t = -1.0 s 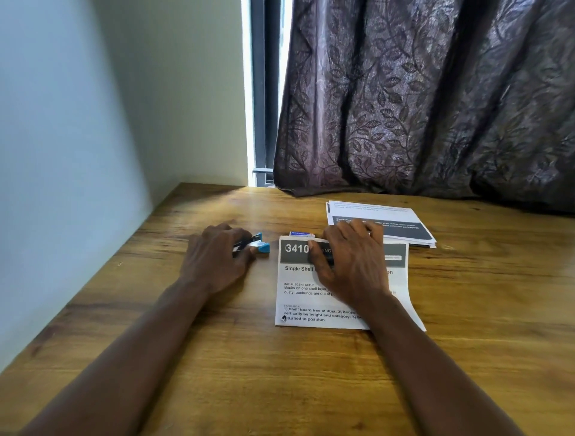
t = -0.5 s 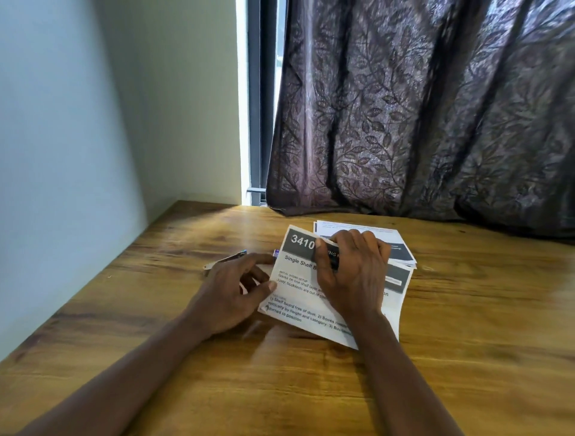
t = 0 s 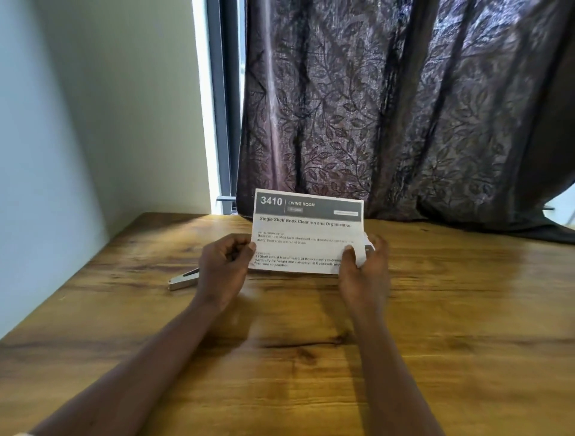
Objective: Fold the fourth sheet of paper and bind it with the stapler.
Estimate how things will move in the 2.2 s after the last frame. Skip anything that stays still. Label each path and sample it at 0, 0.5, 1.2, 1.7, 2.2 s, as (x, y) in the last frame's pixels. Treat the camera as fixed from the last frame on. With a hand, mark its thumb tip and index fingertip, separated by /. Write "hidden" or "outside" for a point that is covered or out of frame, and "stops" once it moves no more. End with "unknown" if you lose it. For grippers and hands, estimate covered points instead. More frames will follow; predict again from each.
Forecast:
folded printed sheet marked 3410: (307, 233) (334, 234) (315, 245) stops
metal stapler with blue tip: (194, 278) (194, 278) (194, 278) (190, 276) (222, 266)
small blue staple box: (254, 263) (254, 263) (254, 263) (248, 262) (329, 258)
left hand: (251, 245)/(259, 239) (252, 254)/(252, 238) (222, 267)/(210, 244) (201, 277)/(201, 260) (232, 271)/(228, 255)
right hand: (347, 246)/(369, 236) (369, 240)/(381, 231) (311, 237)/(326, 214) (242, 260)/(246, 234) (320, 262)/(335, 239)

